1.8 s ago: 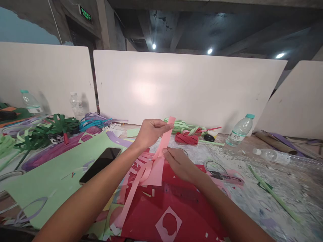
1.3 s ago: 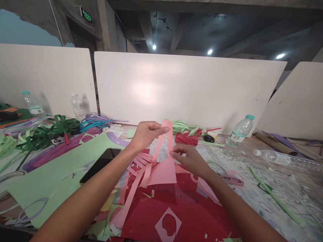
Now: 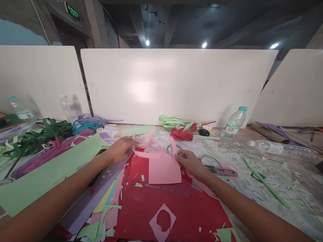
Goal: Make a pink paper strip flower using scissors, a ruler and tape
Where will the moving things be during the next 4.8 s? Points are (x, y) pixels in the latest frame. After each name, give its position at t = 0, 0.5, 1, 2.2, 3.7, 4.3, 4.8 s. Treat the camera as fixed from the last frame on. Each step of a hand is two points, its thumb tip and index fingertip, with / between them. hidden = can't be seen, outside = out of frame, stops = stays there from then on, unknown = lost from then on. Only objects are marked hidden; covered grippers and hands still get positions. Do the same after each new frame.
pink paper sheet: (164, 168) (160, 173) (161, 163) (157, 183) (162, 164) stops
clear plastic ruler: (171, 189) (171, 189) (171, 189) (162, 180) (173, 179) (171, 180) hidden
bunch of pink paper strips: (140, 143) (131, 145) (126, 144) stops
left hand: (129, 149)/(139, 144) (139, 149)/(145, 141) (166, 197)/(170, 172) (160, 157)/(157, 149) (177, 202)/(171, 163) (177, 202)/(170, 164) unknown
right hand: (173, 156)/(175, 160) (176, 171)/(177, 172) (201, 197)/(203, 192) (171, 169)/(174, 165) (174, 166)/(178, 168) (176, 171)/(182, 171) (175, 167)/(180, 172)

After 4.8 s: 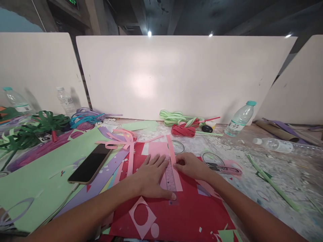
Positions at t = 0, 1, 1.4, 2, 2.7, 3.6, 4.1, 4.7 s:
pink paper sheet: (161, 161) (161, 159) (161, 158) (160, 159) (160, 153) (158, 157) (151, 169) (151, 169)
clear plastic ruler: hidden hidden (171, 180) (170, 181) (171, 180) (172, 181) (163, 180) (163, 180)
pink paper strip: hidden (178, 181) (181, 184) (180, 175) (168, 159) (200, 174) (172, 160) (157, 163)
right hand: (176, 164)/(181, 169) (178, 169)/(173, 174) (181, 173)/(181, 179) (178, 168)/(181, 175) (177, 164)/(183, 170) (191, 177)/(189, 181) (174, 170)/(188, 177) (161, 163)/(163, 162)

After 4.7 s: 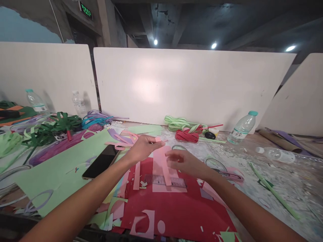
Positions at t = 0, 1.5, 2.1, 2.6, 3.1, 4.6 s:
bunch of pink paper strips: (125, 140) (129, 139) (129, 139) (130, 140) hidden (130, 144)
pink paper strip: (165, 165) (132, 168) (131, 168) (132, 170) (130, 170) (135, 161)
left hand: (166, 142)/(150, 148) (137, 146)/(135, 150) (135, 148)/(134, 151) (134, 151)/(134, 153) unknown
right hand: (168, 164)/(170, 165) (136, 174)/(140, 182) (136, 178)/(138, 184) (137, 179)/(139, 185) (136, 180)/(138, 186) (208, 146)/(212, 151)

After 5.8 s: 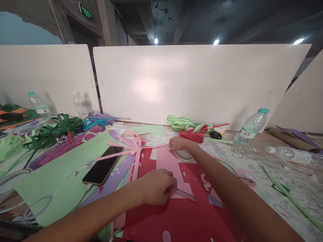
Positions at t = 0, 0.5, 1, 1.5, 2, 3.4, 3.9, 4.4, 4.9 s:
pink paper sheet: (169, 167) (171, 178) (189, 218) (185, 218) (183, 218) (183, 220) stops
clear plastic ruler: (181, 194) (159, 149) (187, 208) (189, 201) (184, 195) stops
left hand: (169, 191)/(173, 195) (153, 158)/(154, 163) (174, 175)/(196, 186) (178, 189)/(194, 193) (188, 207)/(184, 169) (188, 206)/(185, 167) unknown
right hand: (169, 149)/(169, 147) (177, 148)/(176, 147) (187, 178)/(186, 175) (190, 180)/(192, 182) (187, 173)/(191, 178) (186, 169)/(190, 174) (186, 169)/(190, 173) (186, 169)/(190, 173) (184, 169)/(188, 174)

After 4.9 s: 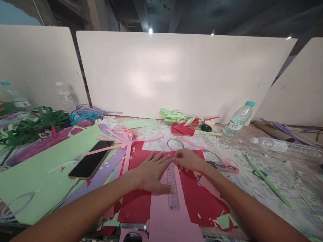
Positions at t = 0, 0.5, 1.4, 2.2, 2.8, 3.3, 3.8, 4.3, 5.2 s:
pink paper sheet: (169, 208) (169, 208) (169, 209) (168, 210) (175, 198) (173, 185) (167, 176) (168, 178) (168, 172)
clear plastic ruler: (172, 187) (172, 186) (172, 187) (172, 181) (170, 177) (168, 168) (167, 162) (167, 163) (169, 177)
pink paper strip: hidden hidden (173, 170) (173, 200) (171, 162) (173, 157) (173, 157) (168, 158) (168, 162)
right hand: (174, 160)/(178, 165) (175, 162)/(179, 168) (179, 178)/(187, 182) (183, 188)/(180, 186) (177, 169)/(180, 173) (175, 161)/(181, 165) (174, 159)/(177, 163) (173, 160)/(177, 163) (173, 163)/(177, 168)

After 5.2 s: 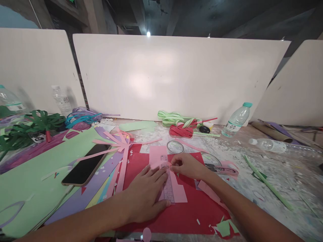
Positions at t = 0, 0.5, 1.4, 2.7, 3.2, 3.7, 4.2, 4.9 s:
pink paper sheet: (166, 176) (164, 176) (158, 169) (155, 188) stops
pink paper strip: (167, 165) (163, 184) (179, 214) (155, 168) (158, 170) (158, 172) (157, 173) (166, 180)
left hand: (171, 204)/(173, 173) (171, 203)/(172, 172) (169, 205)/(171, 179) (161, 163)/(157, 170) (161, 168)/(161, 173) (163, 165)/(161, 172) (166, 163)/(163, 171) (162, 166)/(161, 172)
right hand: (172, 167)/(176, 172) (174, 174)/(174, 175) (185, 194)/(174, 192) (166, 167)/(169, 173) (166, 166)/(167, 174) (165, 162)/(166, 169) (164, 165)/(165, 168) (166, 166)/(166, 173)

